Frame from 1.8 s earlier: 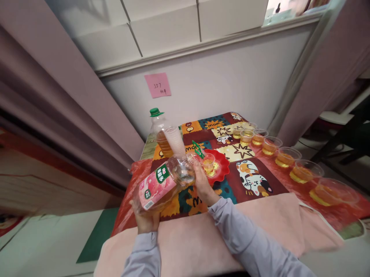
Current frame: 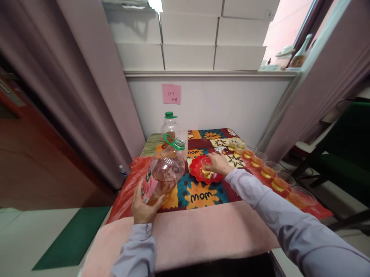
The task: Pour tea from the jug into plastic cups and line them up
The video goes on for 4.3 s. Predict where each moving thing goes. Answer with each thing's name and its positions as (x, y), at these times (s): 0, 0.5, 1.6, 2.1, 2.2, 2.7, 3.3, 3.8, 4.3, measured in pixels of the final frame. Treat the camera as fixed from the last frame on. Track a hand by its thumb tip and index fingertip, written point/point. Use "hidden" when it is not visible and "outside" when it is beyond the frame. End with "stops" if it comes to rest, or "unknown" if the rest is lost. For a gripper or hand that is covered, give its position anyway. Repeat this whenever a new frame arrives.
clear plastic cup: (206, 167) (206, 166) (245, 155) stops
clear plastic cup: hidden hidden hidden hidden hidden (182, 138) (181, 129) (207, 168) (208, 168)
right hand: (204, 167)/(206, 158) (204, 168)/(206, 156) (241, 156)/(248, 151) (239, 149)/(247, 146) (234, 143)/(238, 140) (183, 136)/(180, 134) (184, 123)/(184, 125) (208, 167)/(207, 169) (205, 162)/(206, 155)

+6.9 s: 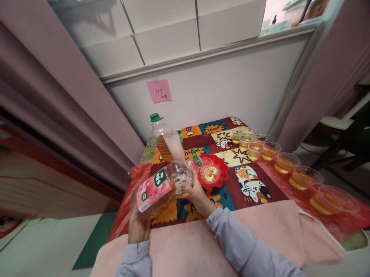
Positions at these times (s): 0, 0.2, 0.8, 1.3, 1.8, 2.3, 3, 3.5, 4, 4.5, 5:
left hand: (143, 197)/(141, 189) (140, 198)/(141, 189) (140, 200)/(143, 193) (143, 199)/(143, 193) (141, 199)/(143, 195) (139, 200)/(142, 196) (140, 200)/(142, 195) (140, 199)/(142, 194) (140, 199)/(141, 196) stops
right hand: (181, 183)/(188, 165) (180, 183)/(188, 166) (181, 181)/(187, 167) (183, 179)/(186, 168) (184, 178)/(186, 169) (185, 177)/(187, 168) stops

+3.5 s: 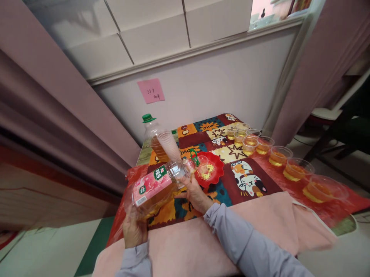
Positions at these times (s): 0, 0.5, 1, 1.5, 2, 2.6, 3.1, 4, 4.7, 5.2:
left hand: (136, 202)/(138, 197) (136, 202)/(138, 198) (136, 203)/(138, 199) (136, 203)/(136, 200) (137, 202)/(136, 198) (137, 202)/(136, 196) (136, 202)/(136, 196) (137, 202)/(136, 196) (138, 203)/(138, 196) (133, 210)/(143, 190)
right hand: (181, 177)/(183, 167) (181, 177)/(183, 168) (181, 176)/(183, 169) (182, 176)/(183, 168) (182, 176)/(183, 168) (182, 176)/(183, 168) (182, 176)/(183, 168) (182, 175)/(183, 168) (181, 176)/(183, 167) (170, 187)/(182, 161)

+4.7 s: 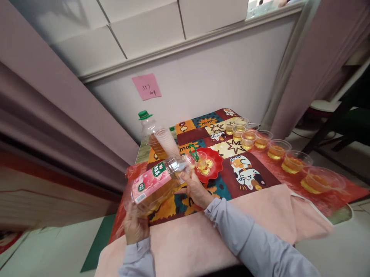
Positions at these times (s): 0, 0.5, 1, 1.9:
open tea jug with pink label: (160, 182) (161, 180) (148, 188) (145, 187)
left hand: (137, 200)/(137, 194) (132, 208)/(143, 188) (156, 211)/(136, 195) (155, 201)/(140, 194)
right hand: (180, 172)/(182, 164) (168, 183)/(180, 158) (136, 210)/(154, 162) (196, 163)/(198, 153)

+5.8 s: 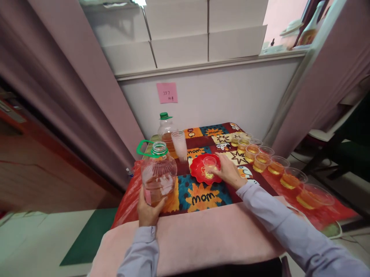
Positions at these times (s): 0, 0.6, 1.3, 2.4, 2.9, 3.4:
open tea jug with pink label: hidden (163, 176) (171, 178) (171, 176) (165, 179) (167, 177)
right hand: (210, 169)/(213, 154) (196, 169)/(208, 150) (178, 185)/(185, 161) (189, 177)/(194, 157) unknown

